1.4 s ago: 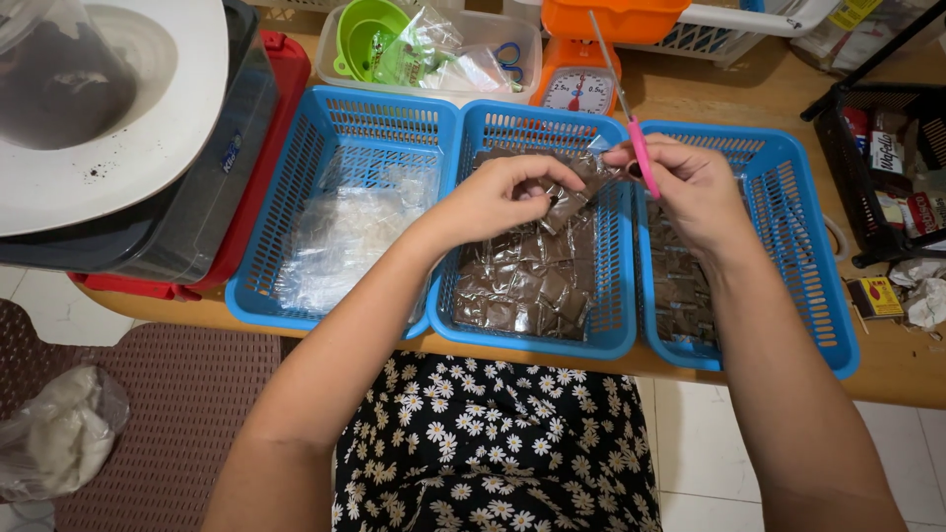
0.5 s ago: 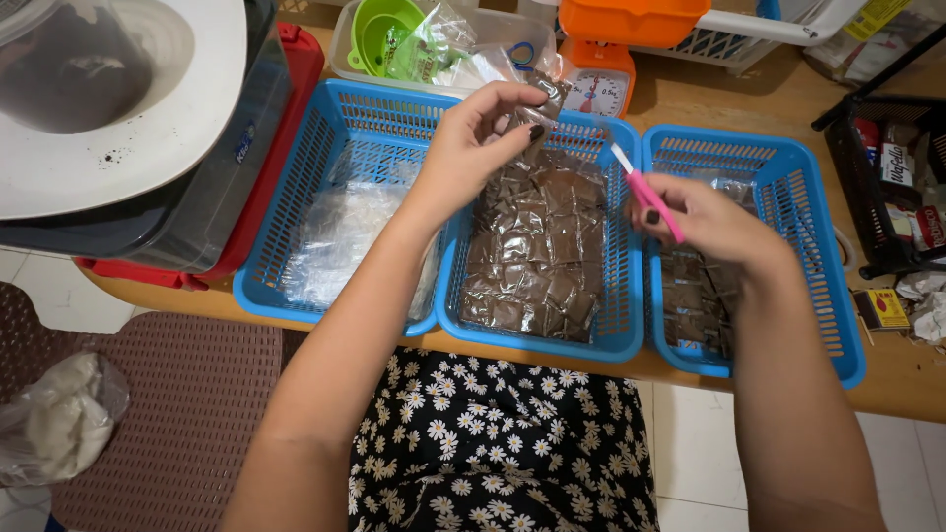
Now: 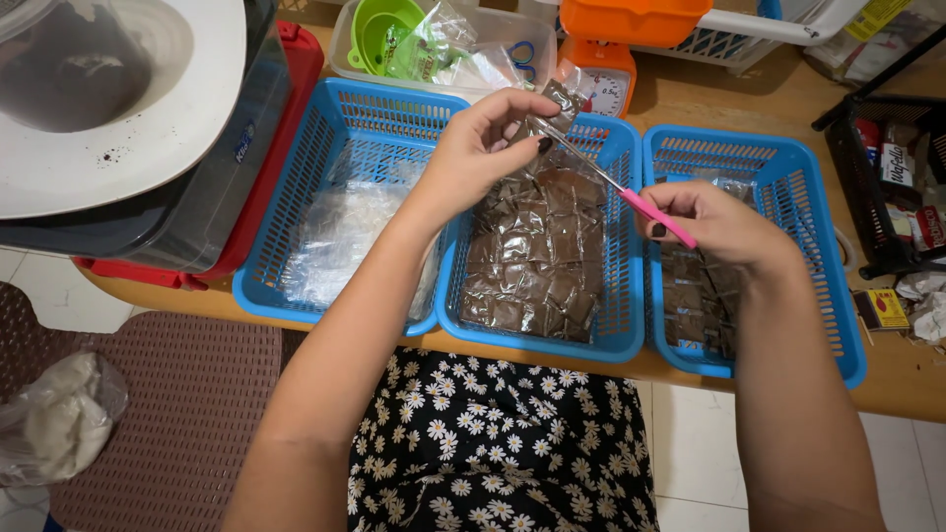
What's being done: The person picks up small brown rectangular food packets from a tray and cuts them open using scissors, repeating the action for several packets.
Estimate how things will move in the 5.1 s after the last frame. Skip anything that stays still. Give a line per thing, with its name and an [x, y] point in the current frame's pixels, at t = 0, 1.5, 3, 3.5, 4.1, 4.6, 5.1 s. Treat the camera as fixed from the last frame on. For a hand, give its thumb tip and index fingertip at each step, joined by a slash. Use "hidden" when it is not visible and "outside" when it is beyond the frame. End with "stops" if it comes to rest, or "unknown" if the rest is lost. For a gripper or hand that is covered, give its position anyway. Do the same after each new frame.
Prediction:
pink-handled scissors: [624, 192] [620, 189] [664, 127] [673, 124] [648, 140] [623, 194] [624, 190]
short strip of brown packets: [550, 114] [564, 119] [592, 178] [601, 178] [544, 146] [541, 134] [543, 136]
left hand: [537, 145]/[553, 115] [540, 151]/[561, 124] [571, 204]/[603, 174] [561, 182]/[577, 152] [544, 157]/[561, 136] [539, 144]/[554, 121] [537, 147]/[559, 122]
right hand: [643, 229]/[652, 238] [638, 224]/[654, 238] [652, 167]/[636, 156] [666, 167]/[649, 160] [640, 194]/[643, 190] [640, 231]/[646, 241] [646, 228]/[650, 237]

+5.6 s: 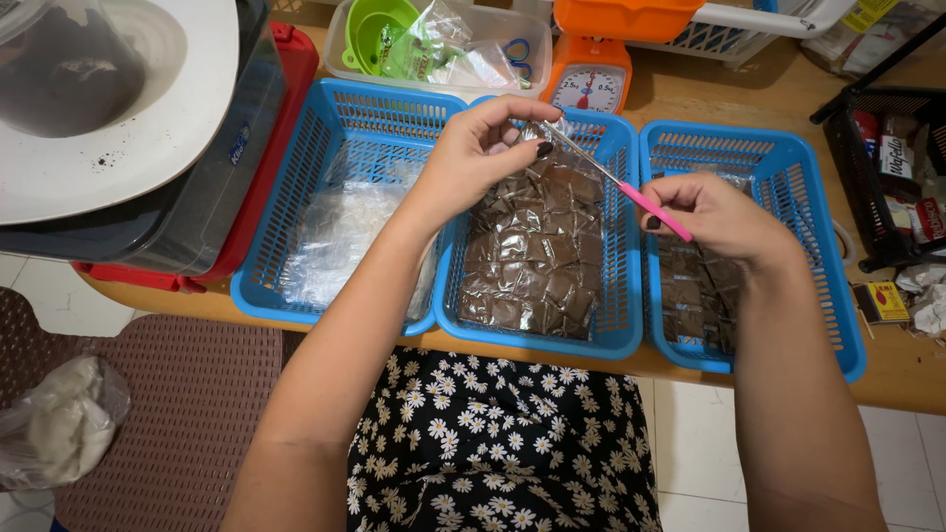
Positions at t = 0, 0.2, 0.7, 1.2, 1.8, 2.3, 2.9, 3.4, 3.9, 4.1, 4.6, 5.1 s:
pink-handled scissors: [621, 185] [621, 186] [621, 187] [619, 187] [619, 189] [672, 130] [746, 234] [734, 243] [799, 111] [724, 67] [655, 100] [635, 183]
short strip of brown packets: [538, 133] [538, 135] [538, 137] [540, 143] [546, 149] [571, 162] hidden hidden hidden hidden hidden hidden
long strip of brown packets: hidden hidden hidden hidden hidden hidden [731, 211] [731, 211] [725, 182] [644, 142] [568, 134] [548, 120]
left hand: [535, 144]/[554, 122] [534, 146]/[553, 123] [536, 150]/[556, 125] [539, 159]/[561, 129] [542, 161]/[564, 133] [541, 172]/[584, 149] [443, 134]/[461, 127] [415, 207]/[399, 213] [486, 186]/[501, 153] [613, 195]/[639, 132] [570, 137]/[578, 101] [544, 130]/[561, 90]
right hand: [640, 221]/[652, 234] [640, 220]/[649, 235] [641, 222]/[650, 235] [636, 222]/[657, 236] [637, 219]/[667, 235] [670, 167]/[675, 180] [758, 267]/[744, 279] [741, 271]/[740, 278] [754, 164]/[752, 162] [691, 128]/[682, 124] [645, 161]/[646, 163] [650, 227]/[636, 221]

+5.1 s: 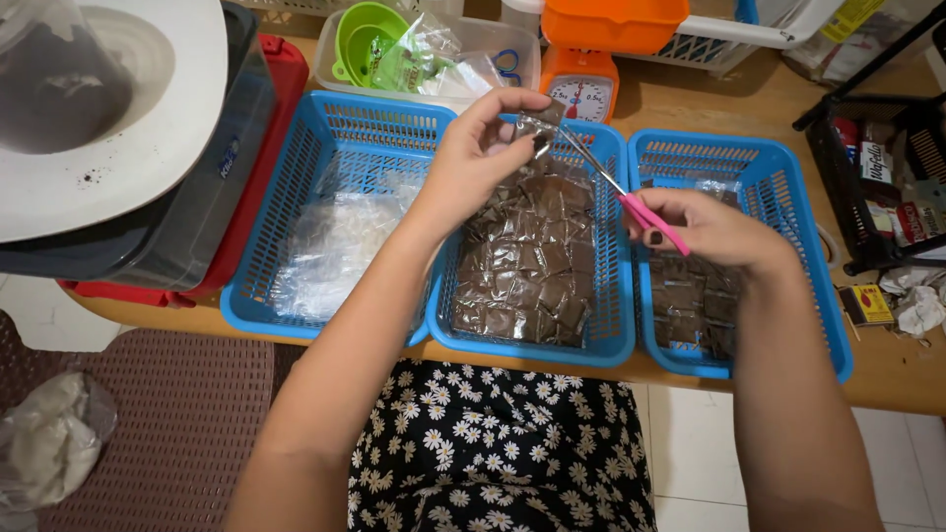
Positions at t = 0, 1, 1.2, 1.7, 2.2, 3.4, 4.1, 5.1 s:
pink-handled scissors: [622, 194] [623, 198] [622, 199] [622, 201] [623, 201] [681, 125] [649, 136] [622, 196]
long strip of brown packets: [535, 133] [548, 152] [549, 153] [550, 155] [552, 154] [571, 162] [579, 174] [535, 141]
left hand: [531, 144]/[546, 104] [537, 164]/[563, 128] [535, 166]/[565, 130] [534, 167]/[565, 134] [533, 166]/[564, 134] [556, 186]/[587, 137] [557, 187]/[551, 158] [533, 145]/[533, 130]
right hand: [638, 237]/[624, 231] [641, 230]/[656, 244] [640, 233]/[653, 244] [642, 233]/[657, 243] [640, 233]/[655, 246] [656, 175]/[624, 152] [632, 181]/[613, 164] [635, 247]/[622, 238]

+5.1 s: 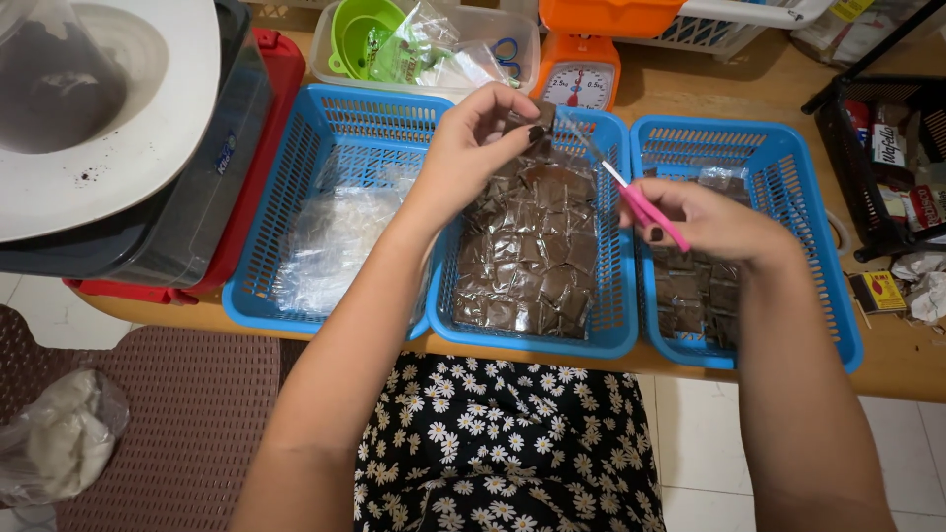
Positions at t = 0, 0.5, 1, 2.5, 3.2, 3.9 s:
pink-handled scissors: [624, 185] [626, 185] [620, 187] [622, 184] [675, 109] [667, 116]
long strip of brown packets: [534, 130] [546, 126] [551, 128] [556, 135] [598, 159] [594, 160]
left hand: [531, 134]/[531, 119] [540, 147]/[551, 114] [539, 148]/[556, 118] [543, 160]/[564, 118] [570, 207]/[599, 186] [559, 168]/[576, 134]
right hand: [638, 236]/[625, 228] [645, 223]/[647, 230] [642, 223]/[650, 233] [643, 220]/[646, 229] [660, 157]/[635, 140] [651, 167]/[634, 152]

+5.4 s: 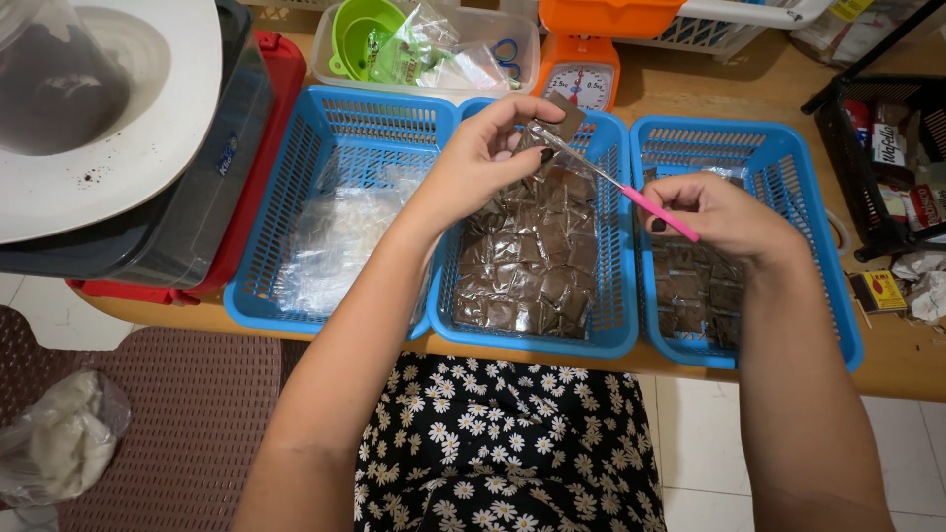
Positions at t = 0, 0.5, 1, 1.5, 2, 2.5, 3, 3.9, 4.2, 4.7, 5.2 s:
pink-handled scissors: [624, 189] [620, 189] [620, 188] [617, 189] [687, 112] [676, 105] [663, 114] [638, 153] [616, 186] stops
long strip of brown packets: [553, 126] [555, 127] [555, 127] [564, 137] [569, 137] [612, 154] [602, 157] [550, 108] [540, 99] [555, 115] [556, 114]
left hand: [539, 153]/[557, 121] [541, 153]/[559, 122] [537, 155]/[559, 122] [544, 165]/[569, 132] [551, 175]/[576, 129] [569, 211]/[600, 189] [543, 195]/[567, 174] [536, 146]/[549, 113] [530, 135]/[541, 97] [537, 149]/[555, 114] [536, 151]/[557, 114]
right hand: [646, 222]/[655, 235] [640, 222]/[653, 235] [638, 219]/[659, 235] [636, 220]/[662, 235] [671, 161]/[641, 158] [658, 154]/[637, 138] [647, 163]/[632, 146] [644, 205]/[630, 195] [632, 223]/[634, 231] [637, 213]/[646, 230] [632, 217]/[644, 232]

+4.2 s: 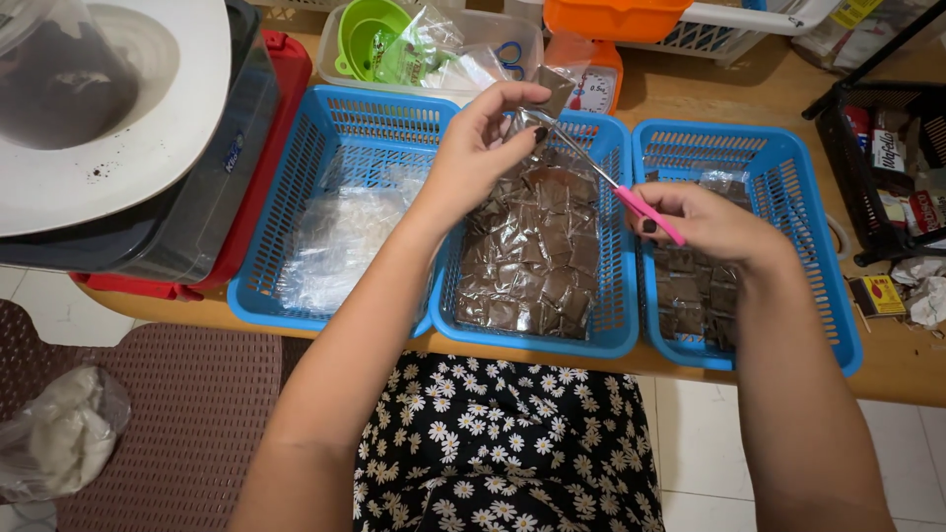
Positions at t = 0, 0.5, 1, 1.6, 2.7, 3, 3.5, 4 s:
pink-handled scissors: [618, 188] [617, 184] [616, 183] [615, 184] [619, 186] [622, 184] [618, 185] [681, 122]
long strip of brown packets: [544, 100] [558, 116] [559, 115] [560, 114] [567, 117] [562, 112] [572, 125] [586, 129]
left hand: [533, 135]/[545, 98] [540, 150]/[558, 115] [539, 152]/[560, 115] [538, 152]/[560, 113] [540, 159]/[566, 120] [539, 155]/[561, 114] [546, 163]/[572, 126] [551, 182]/[584, 139]
right hand: [633, 224]/[635, 232] [639, 214]/[648, 231] [634, 218]/[645, 233] [633, 219]/[646, 233] [637, 219]/[649, 233] [642, 217]/[651, 231] [638, 218]/[649, 232] [663, 163]/[650, 162]

